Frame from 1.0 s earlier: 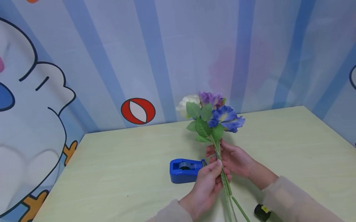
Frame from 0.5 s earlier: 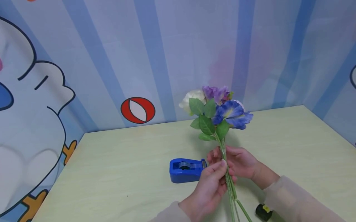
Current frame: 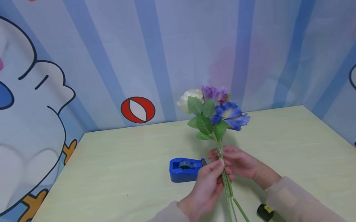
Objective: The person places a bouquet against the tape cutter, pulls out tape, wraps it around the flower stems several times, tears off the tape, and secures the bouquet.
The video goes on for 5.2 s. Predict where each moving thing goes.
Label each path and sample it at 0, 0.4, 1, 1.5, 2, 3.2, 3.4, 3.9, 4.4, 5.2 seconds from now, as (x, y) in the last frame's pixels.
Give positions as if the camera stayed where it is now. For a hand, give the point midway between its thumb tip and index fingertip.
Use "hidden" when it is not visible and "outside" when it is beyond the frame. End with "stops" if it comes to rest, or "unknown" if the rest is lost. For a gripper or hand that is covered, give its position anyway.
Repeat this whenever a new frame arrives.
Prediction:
bouquet of artificial flowers: (217, 137) (215, 139) (212, 142) (213, 142) (216, 143) (220, 146) (220, 146) (218, 146) (221, 144) (224, 138)
left hand: (223, 158) (220, 160) (218, 163) (218, 164) (219, 168) (223, 170) (223, 169) (224, 168) (228, 168) (230, 159)
right hand: (214, 151) (216, 154) (214, 156) (215, 156) (213, 158) (219, 162) (219, 162) (219, 160) (219, 153) (222, 145)

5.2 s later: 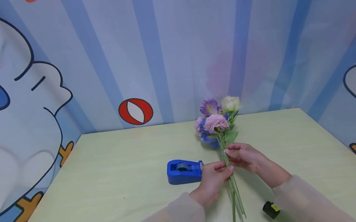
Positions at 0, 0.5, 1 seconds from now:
bouquet of artificial flowers: (221, 140) (222, 147) hidden

